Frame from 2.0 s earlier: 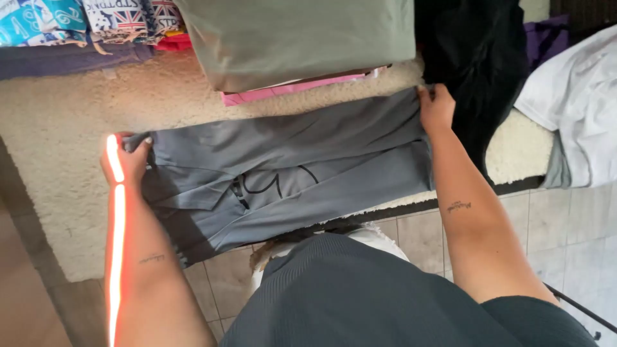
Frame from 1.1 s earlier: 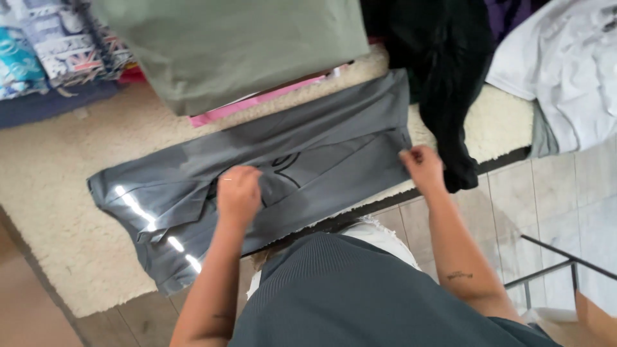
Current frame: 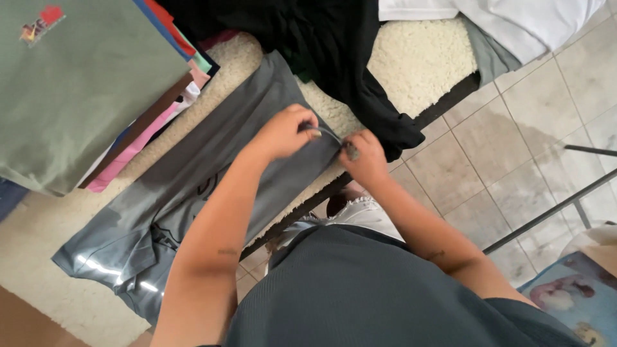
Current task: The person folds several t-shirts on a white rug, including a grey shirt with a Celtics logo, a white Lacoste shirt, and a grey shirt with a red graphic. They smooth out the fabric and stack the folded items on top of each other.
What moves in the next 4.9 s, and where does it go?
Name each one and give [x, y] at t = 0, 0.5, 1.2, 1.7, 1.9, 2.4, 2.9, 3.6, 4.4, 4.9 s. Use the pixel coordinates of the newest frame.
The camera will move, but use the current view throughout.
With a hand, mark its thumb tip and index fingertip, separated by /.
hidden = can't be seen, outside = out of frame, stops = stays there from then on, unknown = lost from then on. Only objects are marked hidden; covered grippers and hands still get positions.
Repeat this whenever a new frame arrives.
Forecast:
grey Celtics t-shirt: [198, 188] [203, 183] [207, 191] [200, 200] [198, 200] [195, 204] [198, 203] [199, 207] [187, 219] [162, 235]
left hand: [315, 135]/[314, 131] [316, 140]/[313, 133] [321, 115]/[315, 113] [264, 171]/[249, 165] [258, 194]/[249, 185] [240, 198]/[226, 209] [239, 196]/[226, 207] [246, 209]/[228, 203] [156, 308]/[157, 313] [153, 312]/[141, 325]
right hand: [343, 149]/[345, 141] [353, 151]/[349, 144] [351, 144]/[360, 149] [336, 154]/[344, 146] [262, 207]/[249, 196] [318, 131]/[327, 105] [318, 116]/[334, 108] [247, 201]/[230, 192] [191, 242]/[187, 231] [157, 249]/[152, 248]

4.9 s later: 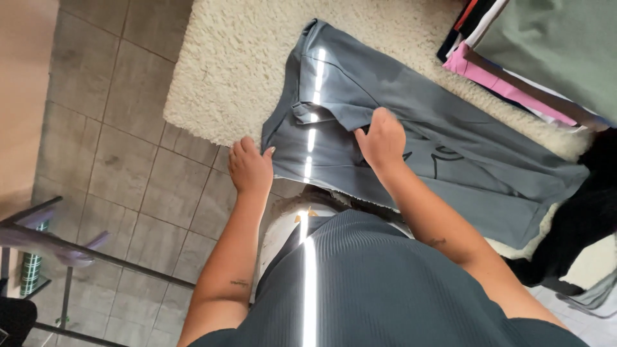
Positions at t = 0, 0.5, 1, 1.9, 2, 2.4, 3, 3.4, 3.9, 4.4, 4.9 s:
grey Celtics t-shirt: [413, 143] [398, 134] [412, 136] [387, 150] [381, 141] [373, 125] [390, 114] [399, 143] [410, 143] [425, 133] [424, 137]
left hand: [271, 151]/[252, 147] [311, 118]/[295, 96] [283, 141]/[292, 138] [283, 155]/[268, 156] [275, 151]/[273, 158] [265, 145]/[257, 150] [256, 132]/[235, 132] [355, 70]/[379, 44] [376, 68]/[374, 77] [337, 115]/[334, 110] [316, 11]/[313, 13]
right hand: [363, 130]/[374, 129] [391, 65]/[418, 52] [355, 164]/[355, 163] [336, 68]/[341, 65] [328, 30]/[333, 25] outside [311, 71]/[320, 66] [399, 117]/[417, 93] [433, 130]/[434, 125] [344, 112]/[349, 98] [388, 87]/[392, 74]

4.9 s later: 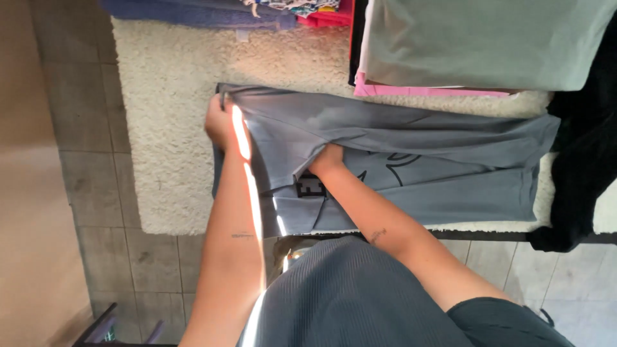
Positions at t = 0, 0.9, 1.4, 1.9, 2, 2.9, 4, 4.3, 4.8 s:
grey Celtics t-shirt: [371, 164] [383, 160] [374, 169] [363, 174] [370, 175] [372, 179] [374, 177] [380, 178] [399, 176]
left hand: [227, 99]/[226, 101] [229, 96]/[227, 93] [365, 144]/[365, 128] [425, 153]/[429, 153] [425, 152]/[428, 153] [433, 175]/[430, 168] [523, 190]/[522, 183] [536, 185]/[522, 175] [520, 172]/[515, 171]
right hand: [314, 138]/[314, 124] [470, 129]/[465, 115] [530, 151]/[523, 137] [506, 150]/[532, 147] [524, 152]/[542, 140] [530, 157]/[539, 161] [531, 149]/[530, 151] [535, 163]/[531, 158] [563, 169]/[561, 166]

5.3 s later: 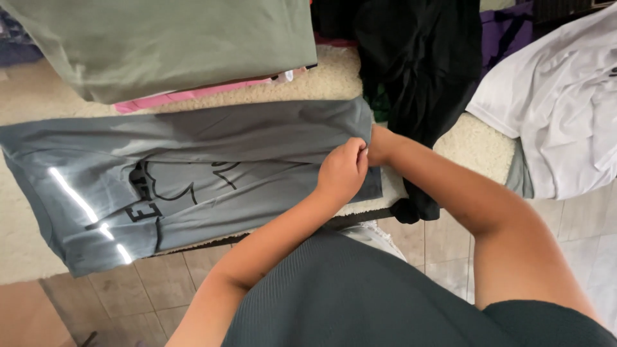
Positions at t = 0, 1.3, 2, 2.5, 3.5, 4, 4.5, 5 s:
grey Celtics t-shirt: [198, 178] [201, 183] [207, 181] [222, 172] [185, 178] [183, 177] [170, 178] [184, 179]
left hand: [362, 152]/[362, 151] [331, 166]/[334, 161] [117, 147]/[114, 142] [58, 131]/[53, 133] [45, 200]/[34, 195] [49, 168]/[52, 174] [66, 184]/[45, 162] [91, 255]/[88, 259]
right hand: [355, 151]/[352, 146] [365, 131]/[359, 122] [307, 164]/[299, 154] [306, 168]/[301, 153] [225, 177]/[215, 165] [135, 152]/[135, 154] [110, 178]/[99, 145] [93, 285]/[94, 258]

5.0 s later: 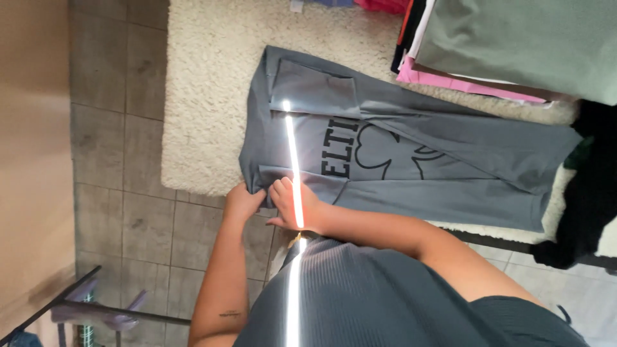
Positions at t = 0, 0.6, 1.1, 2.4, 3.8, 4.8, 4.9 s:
grey Celtics t-shirt: [395, 154] [403, 151] [424, 150] [506, 179] [599, 118] outside outside
left hand: [268, 191]/[258, 193] [278, 73]/[265, 65] [341, 71]/[351, 56] [557, 139]/[556, 116] [576, 136]/[591, 83] [436, 23]/[433, 28] [441, 30]/[437, 37]
right hand: [271, 219]/[278, 195] [272, 195]/[270, 187] [355, 214]/[354, 206] [557, 237]/[549, 240] outside outside outside

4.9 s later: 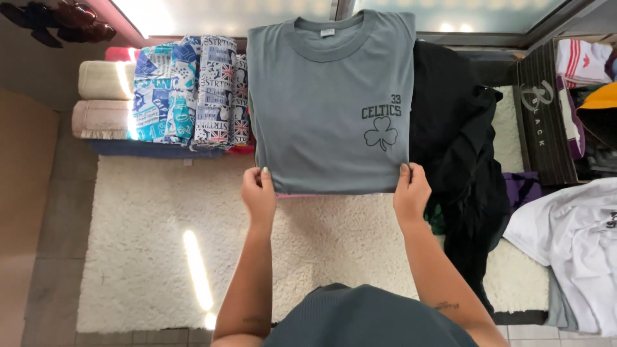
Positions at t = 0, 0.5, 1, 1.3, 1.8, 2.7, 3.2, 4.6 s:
white printed t-shirt: [576, 243] [576, 243] [576, 243] [576, 243] [589, 240] outside [497, 294] [318, 255]
left hand: [261, 171]/[262, 174] [262, 174]/[264, 179] [271, 190]/[261, 191] [323, 232]/[316, 226] [382, 269]/[379, 264] [511, 328]/[513, 295] [454, 289]/[454, 277] [291, 299]/[296, 289]
right hand: [404, 166]/[403, 172] [408, 165]/[404, 170] [411, 225]/[416, 222] [459, 272]/[459, 267] [567, 279]/[582, 283] outside outside/[613, 310] [344, 306]/[340, 288]

